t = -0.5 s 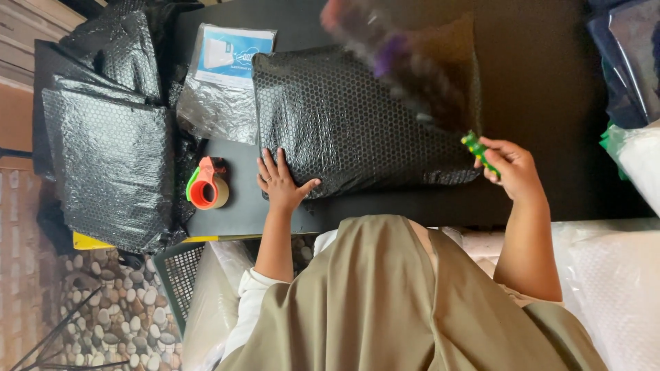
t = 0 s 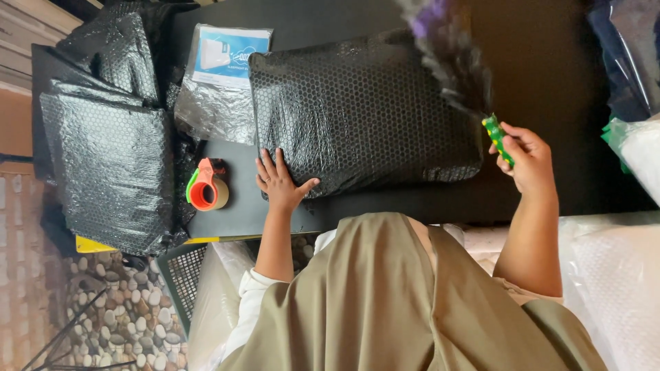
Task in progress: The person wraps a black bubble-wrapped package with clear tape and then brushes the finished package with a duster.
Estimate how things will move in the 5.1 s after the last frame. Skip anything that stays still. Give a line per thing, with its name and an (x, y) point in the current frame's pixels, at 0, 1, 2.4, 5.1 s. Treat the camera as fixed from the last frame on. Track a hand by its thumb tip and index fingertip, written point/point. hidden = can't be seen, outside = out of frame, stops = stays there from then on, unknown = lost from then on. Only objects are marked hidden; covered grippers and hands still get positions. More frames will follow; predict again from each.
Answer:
black bubble-wrapped package: (363, 113) (363, 113) (383, 140) hidden
feather duster with green handle: (461, 70) (499, 95) (517, 108) (517, 108)
left hand: (318, 180)/(276, 150) (318, 180)/(276, 149) (313, 217)/(288, 217) unknown
right hand: (504, 139)/(501, 127) (532, 167)/(530, 157) (487, 133)/(495, 118) (354, 312)/(346, 311)

